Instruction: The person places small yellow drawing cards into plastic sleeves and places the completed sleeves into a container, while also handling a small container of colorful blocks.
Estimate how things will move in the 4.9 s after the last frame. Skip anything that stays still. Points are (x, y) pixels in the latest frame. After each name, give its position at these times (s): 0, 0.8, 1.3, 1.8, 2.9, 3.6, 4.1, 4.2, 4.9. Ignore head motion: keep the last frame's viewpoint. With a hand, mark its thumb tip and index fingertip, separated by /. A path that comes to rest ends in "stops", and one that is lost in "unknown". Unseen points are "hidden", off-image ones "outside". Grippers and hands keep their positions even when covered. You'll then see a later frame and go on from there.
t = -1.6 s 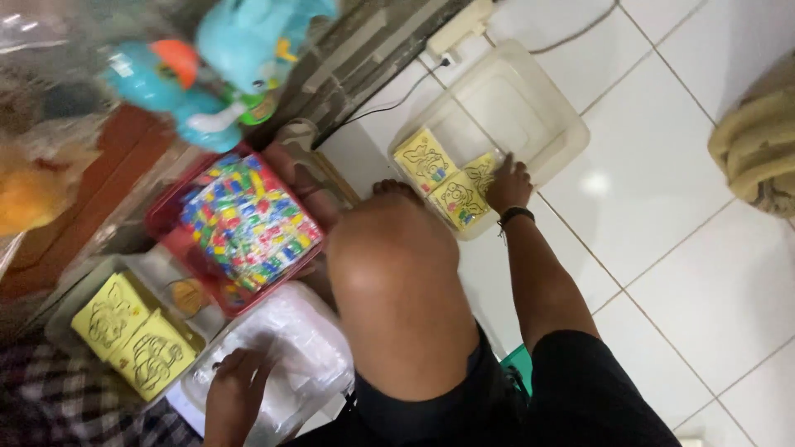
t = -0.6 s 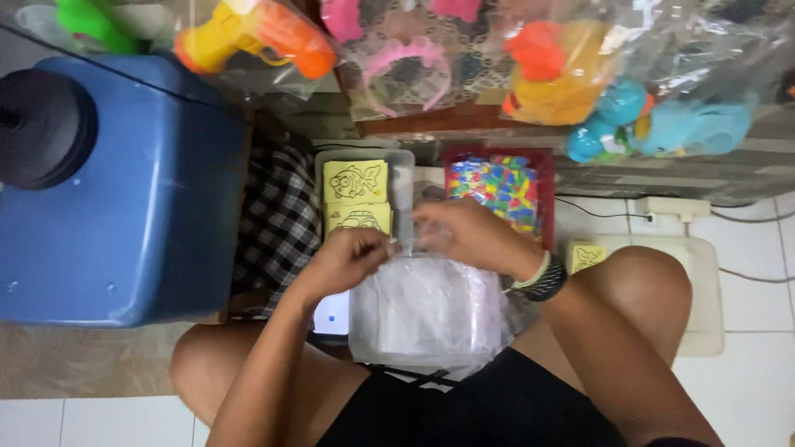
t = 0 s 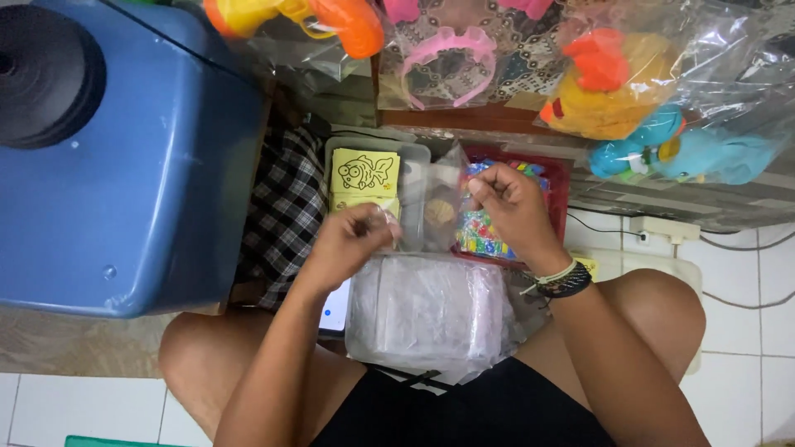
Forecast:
clear plastic sleeve: (429, 199) (424, 205) (408, 211) (418, 223) (359, 193) (348, 184) stops
left hand: (400, 234)/(397, 228) (413, 238)/(396, 180) (396, 211)/(397, 201) (414, 235)/(417, 222) (348, 192)/(349, 175) (341, 190)/(340, 172) stops
right hand: (472, 184)/(472, 190) (449, 198)/(441, 209) (426, 218)/(444, 210) (431, 230)/(427, 196) (401, 198)/(392, 187) (396, 182)/(402, 173) (393, 180)/(402, 172) (394, 183)/(404, 173) (385, 191)/(400, 190)

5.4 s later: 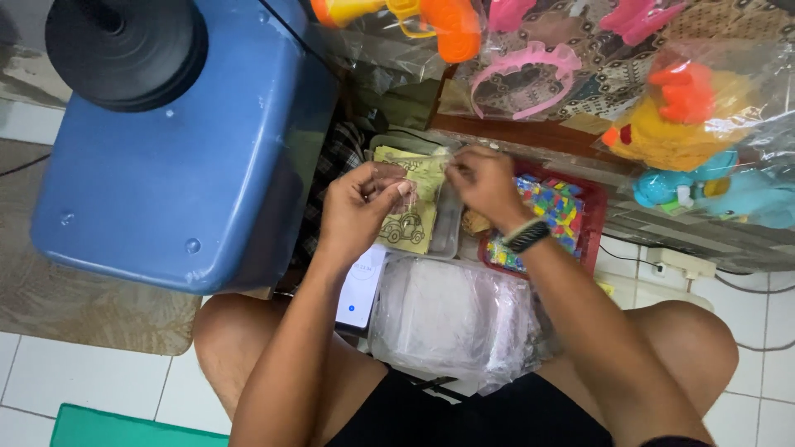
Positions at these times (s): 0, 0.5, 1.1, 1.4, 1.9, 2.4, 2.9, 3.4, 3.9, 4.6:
clear plastic sleeve: (415, 183) (424, 212) (468, 238) (468, 240) (468, 244) (468, 246) (462, 247) (447, 222) (447, 215) (455, 220)
yellow fish drawing card: (415, 169) (518, 198) (521, 175) (516, 184) (501, 210) (466, 249) (458, 255) (443, 228) (442, 224) (450, 229)
left hand: (405, 188)/(406, 172) (427, 203)/(421, 191) (462, 239)/(466, 216) (462, 239)/(468, 222) (465, 240)/(468, 228) (467, 236)/(469, 226) (462, 232)/(468, 215) (447, 222)/(440, 217) (444, 218)/(437, 208) (448, 223)/(444, 213)
right hand: (446, 170)/(448, 167) (559, 193)/(569, 185) (566, 183)/(571, 179) (553, 182)/(562, 166) (533, 202)/(535, 180) (491, 236)/(491, 224) (481, 242)/(479, 236) (519, 200)/(515, 197) (474, 240)/(470, 234) (541, 196)/(554, 176)

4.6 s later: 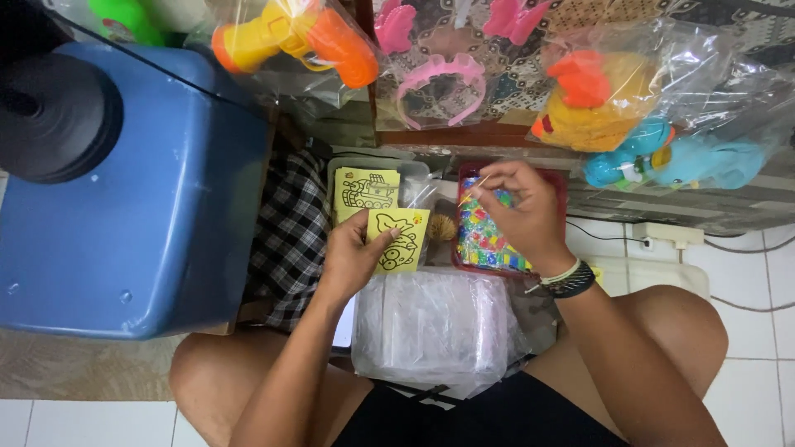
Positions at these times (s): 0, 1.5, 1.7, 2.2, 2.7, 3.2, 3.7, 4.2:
clear plastic sleeve: (401, 230) (399, 226) (398, 226) (392, 225) (404, 228) (421, 238) stops
yellow fish drawing card: (397, 240) (396, 237) (394, 238) (389, 234) (400, 238) (415, 247) stops
small packet of colorful pieces: hidden hidden hidden hidden (495, 204) (456, 208) (451, 216) (435, 256)
left hand: (395, 234)/(390, 224) (395, 231)/(392, 223) (393, 231)/(389, 224) (389, 228)/(384, 222) (401, 232)/(396, 226) (411, 246)/(411, 233) stops
right hand: (475, 194)/(482, 173) (486, 245)/(481, 235) (492, 246)/(482, 241) (498, 226)/(484, 218) (491, 209)/(493, 195) (457, 202)/(458, 197) (457, 206)/(454, 200) (470, 193)/(471, 152)

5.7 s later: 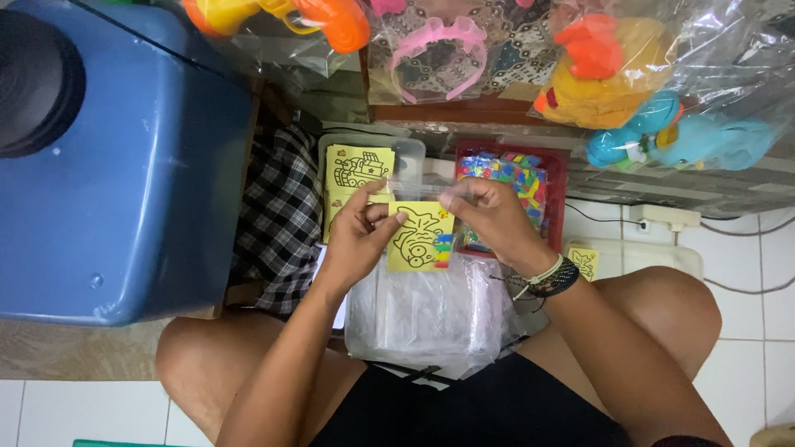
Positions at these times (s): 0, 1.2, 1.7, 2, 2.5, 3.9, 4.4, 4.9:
clear plastic sleeve: (420, 227) (412, 224) (410, 218) (406, 214) (414, 208) (587, 324) (586, 318) hidden
yellow fish drawing card: (420, 236) (412, 224) (410, 218) (406, 214) (414, 208) (587, 324) (586, 318) hidden
small packet of colorful pieces: (443, 251) (436, 233) (436, 231) (432, 226) (443, 219) hidden hidden hidden
left hand: (399, 220)/(387, 182) (389, 210)/(391, 211) (385, 210)/(386, 210) (380, 204)/(381, 205) (387, 209)/(384, 208) (384, 301)/(386, 288) (402, 299)/(401, 293) (416, 303)/(417, 302)
right hand: (441, 201)/(438, 197) (437, 204)/(439, 202) (430, 205)/(436, 206) (428, 205)/(432, 203) (441, 199)/(444, 192) (602, 333)/(602, 328) (588, 329)/(596, 325) (640, 301)/(645, 292)

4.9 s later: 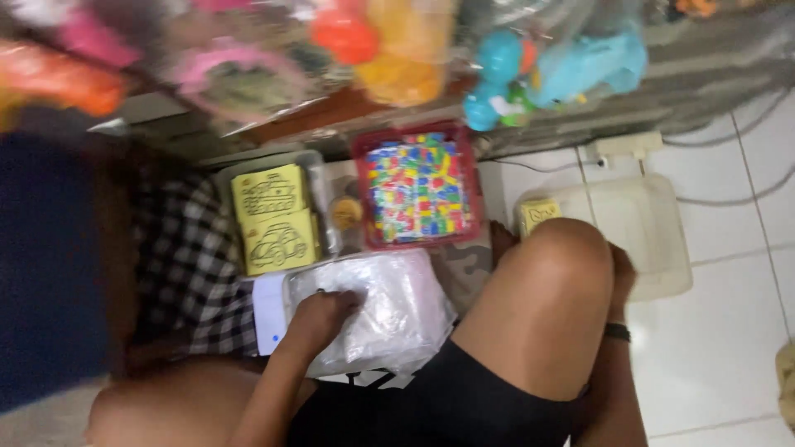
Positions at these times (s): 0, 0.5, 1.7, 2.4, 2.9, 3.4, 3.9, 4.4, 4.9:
clear plastic sleeve: hidden (341, 293) (303, 225) (287, 237) (314, 245) (306, 243) (303, 242) (308, 208) (292, 225)
left hand: (353, 307)/(356, 306) (333, 309)/(340, 310) (287, 252)/(276, 219) (252, 243)/(290, 225) (302, 248)/(308, 237) (299, 244)/(301, 237) (294, 249)/(293, 239) (300, 243)/(218, 197) (296, 245)/(301, 218)
right hand: (605, 253)/(609, 242) (312, 270)/(304, 220) (326, 193)/(327, 192) (304, 217)/(303, 219) (309, 214)/(315, 220) (311, 223)/(319, 213) (323, 195)/(322, 198) (332, 207)/(337, 204) (303, 230)/(297, 202)

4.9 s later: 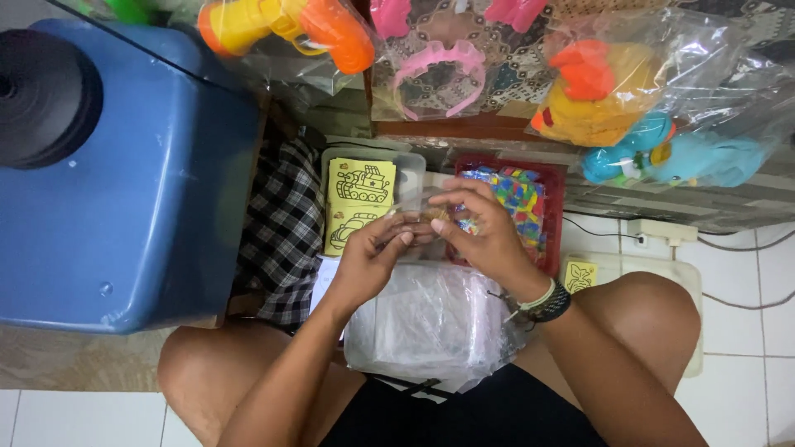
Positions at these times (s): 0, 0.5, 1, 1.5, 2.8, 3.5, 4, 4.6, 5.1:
clear plastic sleeve: (420, 217) (377, 226) (336, 198) (335, 186) (424, 249) (418, 249) (405, 258) (411, 236) (388, 216)
yellow tank drawing card: (361, 183) (361, 183) (361, 183) (354, 180) (438, 200) (422, 229) (405, 265) (406, 248) (383, 228)
left hand: (418, 237)/(427, 213) (378, 215)/(383, 203) (327, 195)/(327, 184) (324, 195)/(327, 183) (417, 248)/(418, 245) (417, 251)/(418, 248) (414, 247)/(416, 233) (407, 247)/(403, 244) (389, 223)/(380, 221)
right hand: (432, 224)/(431, 197) (437, 219)/(434, 199) (370, 210)/(377, 196) (387, 177)/(387, 175) (474, 180)/(482, 174) (447, 203)/(443, 194) (420, 246)/(416, 232) (441, 210)/(434, 205) (482, 217)/(483, 214)

